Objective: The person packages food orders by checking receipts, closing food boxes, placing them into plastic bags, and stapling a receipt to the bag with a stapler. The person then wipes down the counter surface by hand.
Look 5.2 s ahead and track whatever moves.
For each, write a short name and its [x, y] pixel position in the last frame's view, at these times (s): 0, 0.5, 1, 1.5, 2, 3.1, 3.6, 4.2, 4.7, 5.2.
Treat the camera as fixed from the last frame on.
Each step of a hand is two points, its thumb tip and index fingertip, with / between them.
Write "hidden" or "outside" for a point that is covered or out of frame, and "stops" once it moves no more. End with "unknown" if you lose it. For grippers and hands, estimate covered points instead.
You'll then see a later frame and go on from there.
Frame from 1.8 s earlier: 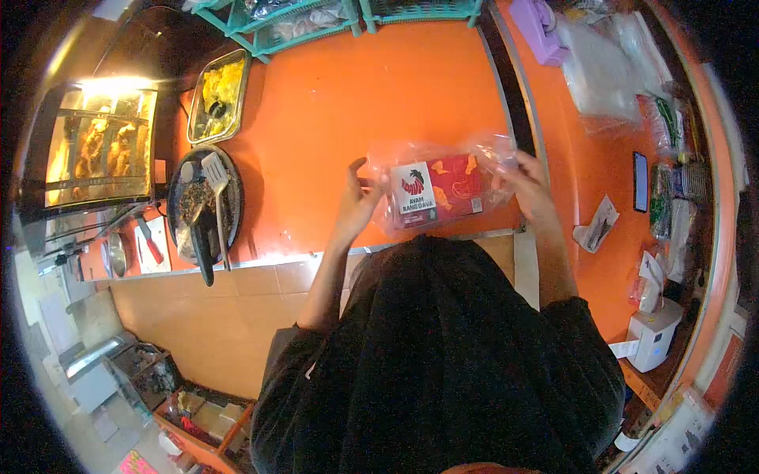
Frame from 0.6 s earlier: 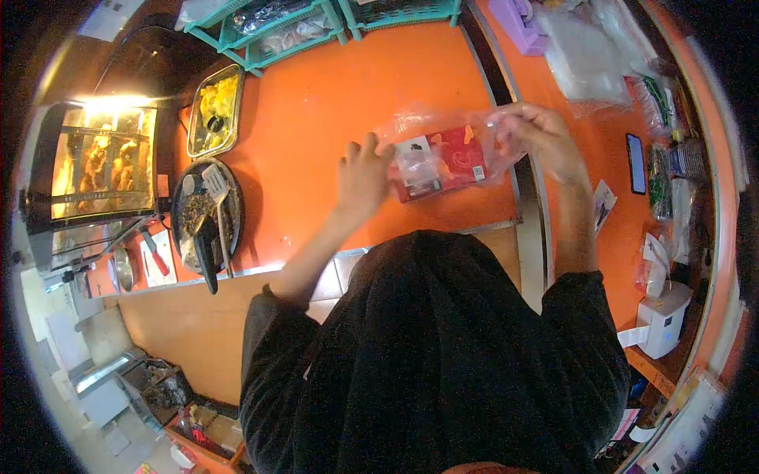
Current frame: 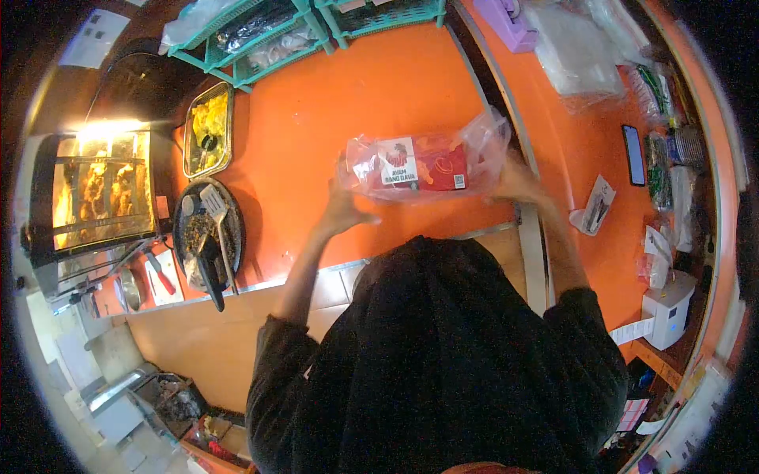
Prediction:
red food box in clear plastic bag: [422, 165] [414, 161] [429, 179] [426, 166] [445, 142] stops
thin twist tie: hidden hidden hidden hidden hidden hidden outside [454, 125] [419, 140] [432, 138]
left hand: [381, 209]/[368, 160] [428, 180]/[419, 157] [401, 115]/[402, 101] [415, 125]/[414, 109] [443, 153]/[445, 139] [437, 146]/[443, 124] [441, 157]/[440, 148] [437, 144]/[439, 131] [424, 135]/[426, 125] [429, 138]/[428, 129]
right hand: [482, 192]/[485, 132] [400, 158]/[408, 131] [410, 112]/[414, 111] [389, 75]/[383, 78] [528, 55]/[532, 64] outside outside [444, 134]/[449, 127] [423, 156]/[422, 148] [435, 147]/[453, 135]

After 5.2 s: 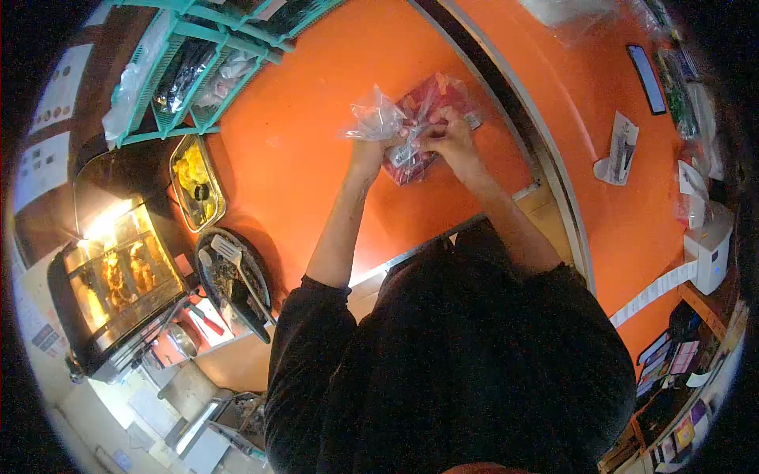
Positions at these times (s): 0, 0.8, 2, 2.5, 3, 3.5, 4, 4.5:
red food box in clear plastic bag: [425, 124] [431, 128] [362, 269] [362, 269] [362, 269] [362, 269] [362, 269] [423, 149]
white printed receipt: [619, 150] [619, 150] [527, 184] [453, 252] [453, 268] [450, 276] [445, 163] [422, 164]
small metal and purple stapler: [624, 153] [624, 153] [616, 184] [597, 268] [607, 294] [595, 286] [492, 139] [450, 137]
left hand: [406, 132]/[401, 120] [408, 132]/[406, 119] [424, 222]/[395, 141] [478, 306]/[448, 230] [482, 321]/[449, 241] [481, 325]/[448, 244] [417, 240]/[404, 215] [413, 146]/[393, 110]
right hand: [416, 140]/[432, 119] [423, 110]/[428, 103] [574, 168]/[567, 121] [553, 203]/[534, 141] [564, 235]/[556, 163] [553, 232]/[544, 161] [467, 157]/[465, 129] [437, 151]/[436, 126]

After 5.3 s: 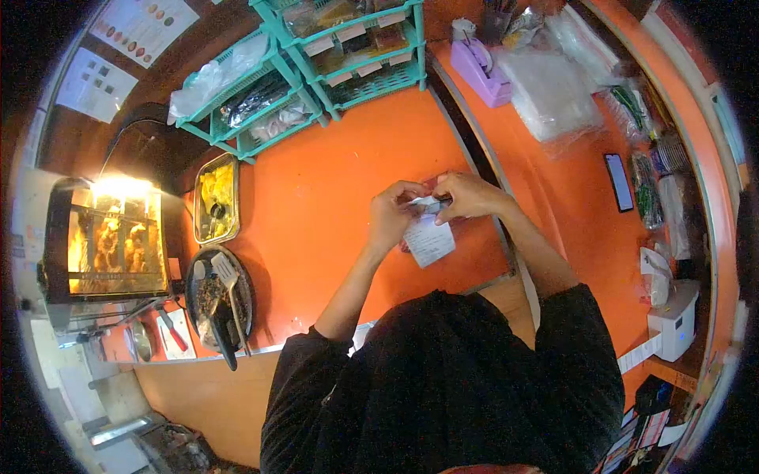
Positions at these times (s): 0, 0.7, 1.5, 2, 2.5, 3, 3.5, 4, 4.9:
red food box in clear plastic bag: [427, 207] [455, 206] [500, 230] hidden [738, 199] [732, 189] [719, 171] stops
white printed receipt: [428, 235] [429, 224] [472, 255] hidden hidden hidden hidden hidden hidden
small metal and purple stapler: [441, 203] [547, 188] [589, 223] stops
left hand: [424, 206]/[423, 189] [373, 210]/[334, 187] [473, 255]/[455, 219] [694, 206]/[703, 149] [537, 214]/[540, 198] [366, 277]/[349, 271] [355, 254]/[336, 242] [282, 343]/[269, 345] [297, 326]/[281, 322]
right hand: [442, 225]/[441, 203] [540, 190]/[542, 185] [515, 205]/[505, 196] unknown

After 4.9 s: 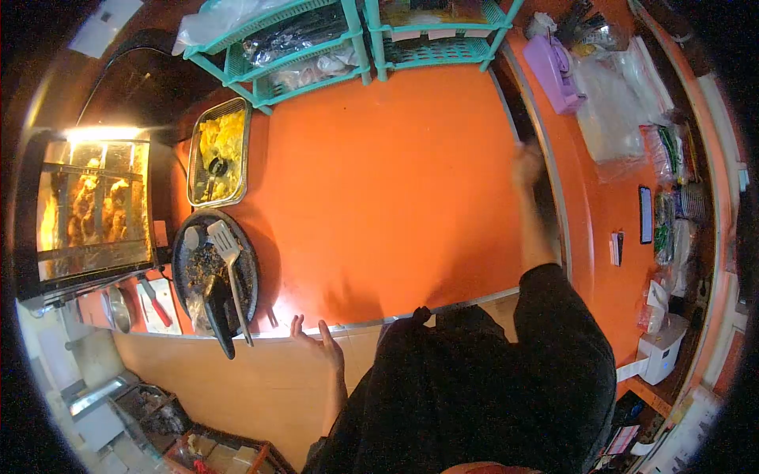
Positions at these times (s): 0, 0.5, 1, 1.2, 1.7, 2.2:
left hand: [321, 323]/[301, 317] [319, 322]/[307, 318] [383, 231]/[376, 216] [487, 247]/[482, 208] [318, 270]/[295, 258] [359, 369]/[337, 369]
right hand: [518, 140]/[523, 144] [370, 112]/[378, 93] [494, 167]/[495, 162] [451, 188]/[442, 182] [369, 142]/[377, 119] [507, 100]/[514, 103]

